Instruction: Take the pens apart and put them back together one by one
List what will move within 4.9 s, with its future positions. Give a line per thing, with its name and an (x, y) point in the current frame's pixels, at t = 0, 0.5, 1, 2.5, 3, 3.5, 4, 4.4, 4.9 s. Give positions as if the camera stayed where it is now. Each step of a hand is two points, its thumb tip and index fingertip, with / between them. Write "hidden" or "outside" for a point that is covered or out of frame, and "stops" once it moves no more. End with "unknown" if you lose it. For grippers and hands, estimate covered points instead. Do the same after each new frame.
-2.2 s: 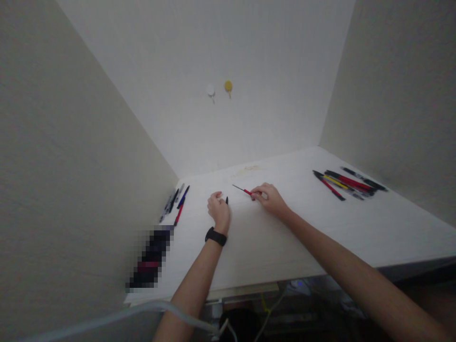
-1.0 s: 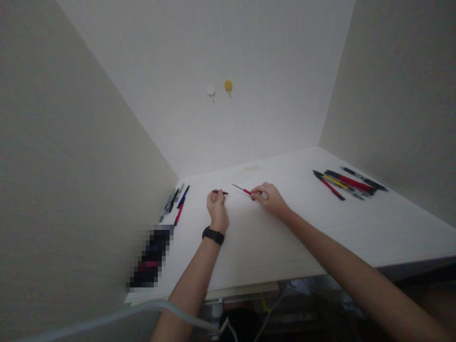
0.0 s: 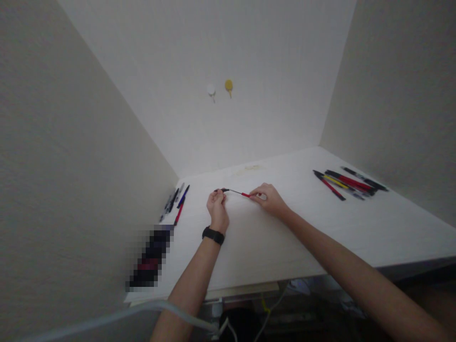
black pen tip section: (222, 190) (223, 190) (228, 190) (233, 192) stops
left hand: (222, 189)/(220, 193) (222, 189)/(219, 194) (229, 191)/(224, 192) (237, 193)/(231, 196) (239, 194)/(233, 194) stops
right hand: (249, 197)/(248, 198) (249, 197)/(248, 198) (248, 198)/(248, 198) (250, 197)/(252, 197) (250, 198)/(250, 197) (251, 197)/(249, 196) (248, 200)/(250, 201) (249, 197)/(251, 208) (247, 200)/(252, 199)

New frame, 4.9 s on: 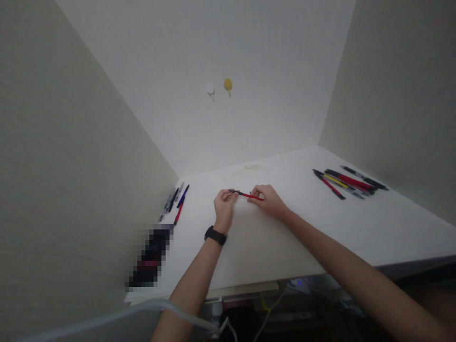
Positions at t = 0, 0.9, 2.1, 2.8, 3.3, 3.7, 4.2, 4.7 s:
red pen barrel: (250, 197) (250, 195) (247, 195) (247, 197) (247, 196) (247, 197) (246, 194) (232, 194)
black pen tip section: (234, 191) (233, 191) (230, 191) (233, 191) (234, 191) (235, 193) (232, 189) (217, 189)
left hand: (239, 193)/(233, 192) (236, 192)/(230, 192) (233, 189)/(230, 195) (235, 191)/(234, 191) (232, 188)/(235, 191) (234, 190)/(235, 191) (235, 189)/(237, 188) (219, 187)/(222, 190)

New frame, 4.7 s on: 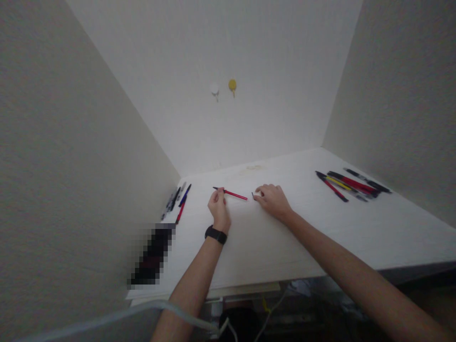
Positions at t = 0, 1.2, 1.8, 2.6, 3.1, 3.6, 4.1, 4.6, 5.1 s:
red pen barrel: (234, 194) (234, 193) (234, 193) (235, 195) (239, 202) (237, 199) (238, 198) (249, 193) (295, 177)
black pen tip section: (219, 189) (218, 189) (217, 189) (219, 189) (227, 188) (223, 187) (226, 187) (239, 185) (285, 170)
black pen end cap: (254, 196) (250, 198) (250, 197) (250, 201) (249, 214) (250, 210) hidden hidden hidden
left hand: (221, 187)/(224, 190) (222, 187)/(224, 194) (221, 187)/(224, 194) (223, 187)/(226, 193) (232, 189)/(233, 190) (228, 189)/(230, 190) (230, 189)/(232, 189) (240, 191)/(236, 183) (236, 190)/(236, 188)
right hand: (255, 195)/(256, 194) (256, 200)/(253, 199) (254, 197)/(250, 197) (252, 201)/(252, 200) (250, 212)/(250, 210) (249, 207)/(250, 210) (246, 207)/(251, 213) (252, 197)/(254, 202) (301, 179)/(300, 180)

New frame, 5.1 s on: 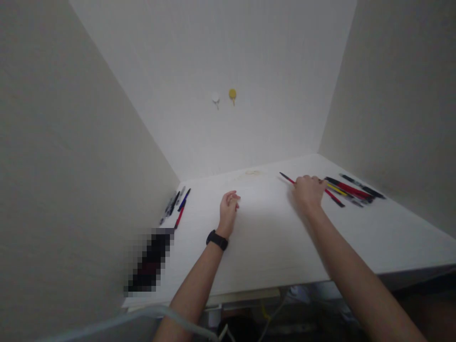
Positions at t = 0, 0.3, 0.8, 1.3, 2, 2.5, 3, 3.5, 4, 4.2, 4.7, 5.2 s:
red pen barrel: (294, 182) (315, 187) (318, 189) stops
black pen tip section: (284, 175) (307, 182) stops
red pen barrel: (179, 219) (179, 219) (179, 219) (177, 223) (198, 210) (222, 199) (245, 205) (247, 208) (247, 212) (247, 212) (247, 210) (246, 206)
black pen tip section: (184, 204) (184, 204) (184, 204) (192, 201) (204, 196) (218, 188) (232, 193) stops
left hand: (236, 195)/(235, 193) (236, 195)/(237, 194) (235, 196)/(236, 195) (203, 205)/(197, 204) (202, 208)/(202, 194) (218, 196)/(221, 188) (240, 199)/(236, 197) (234, 196)/(238, 194) (238, 199)/(240, 201) (237, 199)/(240, 202) (238, 198)/(240, 204) (237, 196)/(239, 200)
right hand: (299, 184)/(298, 185) (320, 187)/(319, 188) (316, 181)/(319, 182) (291, 186)/(296, 191) (283, 189)/(287, 195) (269, 192)/(275, 202) (248, 209)/(247, 217) (248, 212)/(250, 220) (249, 213)/(245, 223) (249, 213)/(251, 225) (249, 213)/(250, 223) (248, 210)/(248, 215)

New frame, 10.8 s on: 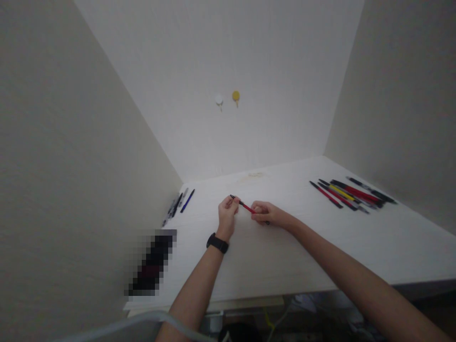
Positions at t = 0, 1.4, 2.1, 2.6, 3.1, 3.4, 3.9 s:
red pen barrel: (252, 211) (255, 212) (254, 212) (255, 209) (255, 209) (255, 208) (263, 216)
black pen tip section: (235, 199) (231, 196) (224, 199) (230, 202) (231, 206) hidden hidden
left hand: (239, 197)/(239, 204) (232, 195)/(235, 197) (224, 195)/(227, 200) (231, 205)/(228, 199) (231, 207)/(231, 208) (233, 195)/(235, 195) (243, 199)/(242, 202)
right hand: (251, 217)/(254, 216) (254, 219)/(245, 207) (254, 219)/(245, 208) (255, 216)/(247, 205) (255, 216)/(247, 205) (255, 214)/(248, 205) (253, 208)/(252, 211)

